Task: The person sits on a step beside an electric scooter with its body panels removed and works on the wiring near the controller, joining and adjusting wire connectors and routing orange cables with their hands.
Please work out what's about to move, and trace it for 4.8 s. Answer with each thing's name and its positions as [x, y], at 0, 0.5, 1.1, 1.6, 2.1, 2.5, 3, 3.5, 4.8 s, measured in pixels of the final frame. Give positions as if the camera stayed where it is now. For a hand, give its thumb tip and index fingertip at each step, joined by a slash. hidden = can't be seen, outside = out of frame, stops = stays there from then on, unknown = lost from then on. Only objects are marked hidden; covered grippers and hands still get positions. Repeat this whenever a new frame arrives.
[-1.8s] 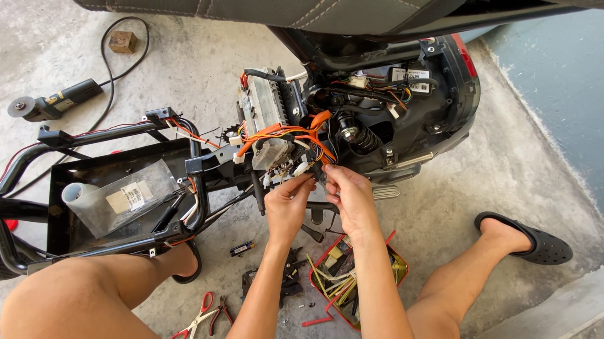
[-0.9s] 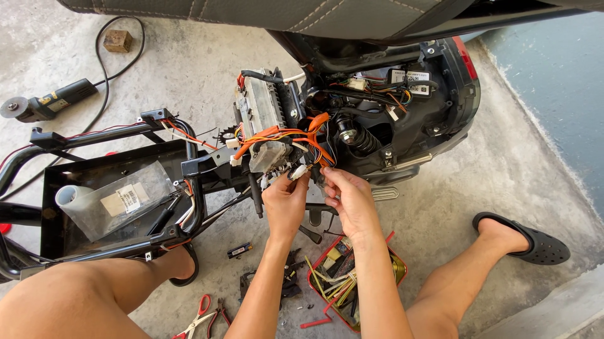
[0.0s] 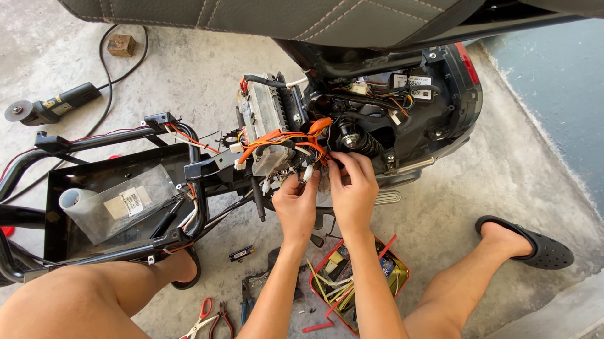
wire bundle with connectors and clear plastic sleeve: [321, 167] [324, 168] [326, 171] [320, 170] [316, 166] [320, 166] [332, 162] [337, 164] [339, 161]
left hand: [315, 173]/[314, 180] [314, 174]/[305, 189] [315, 175]/[312, 171] [312, 172]/[309, 172] [310, 170]/[305, 180] [314, 175]/[311, 167] [327, 162]/[323, 156] [327, 166]/[330, 151] [342, 162]/[336, 164]
right hand: [331, 161]/[335, 153] [338, 158]/[340, 157] [340, 158]/[339, 158] [334, 154]/[334, 154] [331, 150]/[332, 151] [338, 154]/[337, 152] [342, 153]/[338, 154] stops

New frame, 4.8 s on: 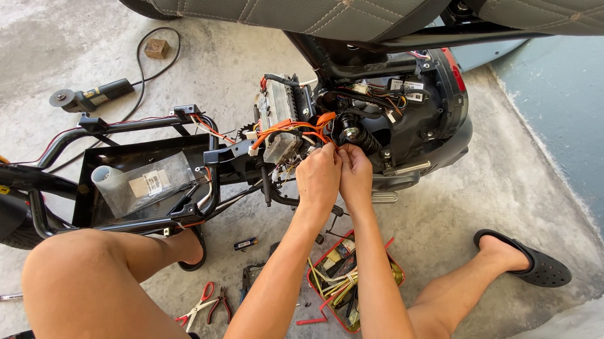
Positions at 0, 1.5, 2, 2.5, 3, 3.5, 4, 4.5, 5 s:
wire bundle with connectors and clear plastic sleeve: [335, 154] [332, 150] [330, 164] [330, 176] [333, 178] [337, 176] [330, 168] [334, 163] [333, 161]
left hand: [338, 154]/[332, 156] [332, 153]/[326, 156] [319, 170]/[316, 170] [301, 170]/[300, 178] [318, 168]/[314, 169] [297, 168]/[297, 165] [307, 173]/[313, 174] [318, 161]/[318, 161] [327, 151]/[322, 146]
right hand: [342, 150]/[336, 152] [338, 149]/[341, 146] [348, 150]/[345, 149] [354, 151]/[345, 151] [357, 150]/[355, 149] [348, 151]/[347, 147] [348, 148]/[341, 143] [349, 143]/[345, 142] [345, 142]/[347, 138]

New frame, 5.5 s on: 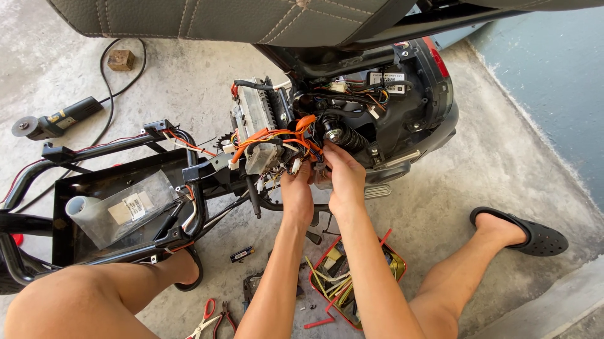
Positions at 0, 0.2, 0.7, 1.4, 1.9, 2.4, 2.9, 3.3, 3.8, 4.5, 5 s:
wire bundle with connectors and clear plastic sleeve: [319, 169] [316, 168] [315, 165] [314, 165] [311, 163] [310, 163] [310, 160] [313, 159] [317, 167] [317, 175] [320, 176]
left hand: [306, 161]/[312, 161] [306, 158]/[311, 159] [310, 161]/[311, 157] [312, 159]/[311, 158] [307, 161]/[311, 179] [299, 166]/[299, 160] [306, 160]/[304, 159] [317, 162]/[315, 163] [307, 155]/[314, 158] [308, 155]/[315, 163] [312, 177]/[318, 177]
right hand: [328, 150]/[327, 141] [324, 151]/[323, 142] [317, 162]/[321, 150] [319, 159]/[317, 152] [314, 158]/[317, 154] [319, 157]/[326, 148] [319, 157]/[322, 147] [324, 150]/[323, 142] [327, 150]/[322, 144] [328, 141]/[326, 141] [336, 155]/[339, 154]

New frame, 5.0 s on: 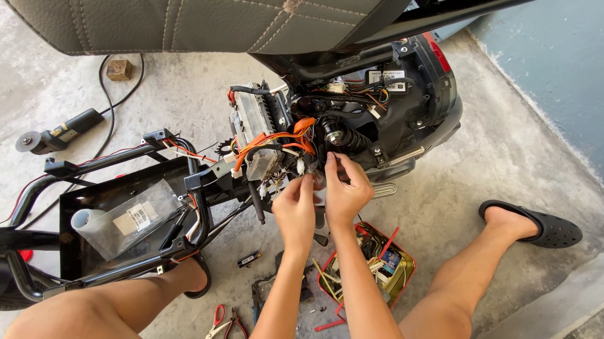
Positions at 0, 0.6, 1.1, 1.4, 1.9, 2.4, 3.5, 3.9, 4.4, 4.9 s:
wire bundle with connectors and clear plastic sleeve: [317, 177] [318, 167] [320, 166] [320, 168] [322, 169] [322, 166] [319, 165] [319, 169] [317, 168] [314, 174]
left hand: [309, 178]/[316, 178] [308, 156]/[311, 159] [314, 161]/[313, 165] [314, 161]/[314, 164] [314, 161]/[313, 166] [316, 163]/[317, 165] [307, 146]/[308, 157] [314, 167]/[315, 175] [308, 150]/[311, 164] [303, 176]/[311, 179]
right hand: [332, 155]/[335, 153] [329, 157]/[324, 160] [330, 159]/[328, 158] [331, 160]/[327, 158] [330, 161]/[326, 160] [325, 161]/[324, 157] [328, 160]/[330, 155] [326, 166]/[325, 159] stops

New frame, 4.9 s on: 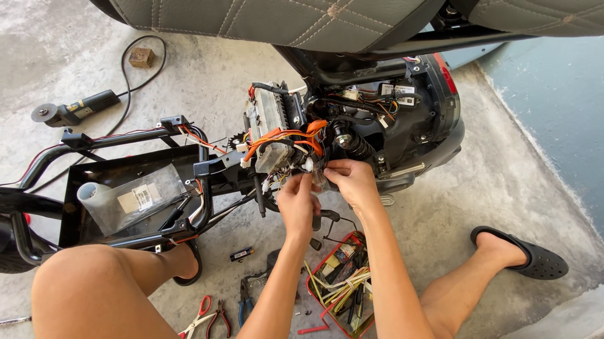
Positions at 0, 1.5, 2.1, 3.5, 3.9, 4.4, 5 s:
left hand: [308, 175]/[314, 179] [316, 186]/[311, 185] [314, 187]/[312, 183] [320, 185]/[309, 188] [313, 194]/[322, 190] [293, 252]/[285, 262] [321, 188]/[306, 183]
right hand: [326, 170]/[327, 166] [324, 158]/[326, 164] [326, 159]/[326, 157] [324, 157]/[319, 156] [323, 157]/[320, 156] [323, 169]/[318, 170] [339, 159]/[337, 154]

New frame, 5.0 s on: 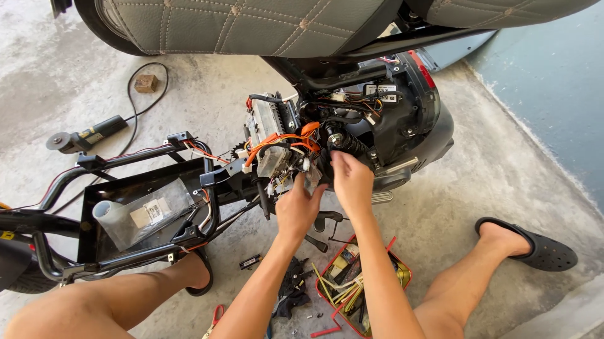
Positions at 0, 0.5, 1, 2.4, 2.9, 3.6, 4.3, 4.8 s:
wire bundle with connectors and clear plastic sleeve: [313, 175] [309, 169] [319, 167] [321, 166] [322, 167] [315, 166] [312, 163] [313, 157]
left hand: [321, 185]/[308, 181] [304, 174]/[304, 178] [305, 218]/[301, 198] [319, 164]/[324, 164] [316, 181]/[322, 180] [313, 170]/[319, 174] [312, 162]/[316, 174] [319, 163]/[315, 163]
right hand: [335, 156]/[334, 152] [312, 160]/[315, 153] [326, 153]/[331, 142] [327, 157]/[333, 145] [325, 157]/[324, 142] [325, 151]/[323, 139] [320, 157]/[324, 138] [323, 158]/[316, 155]

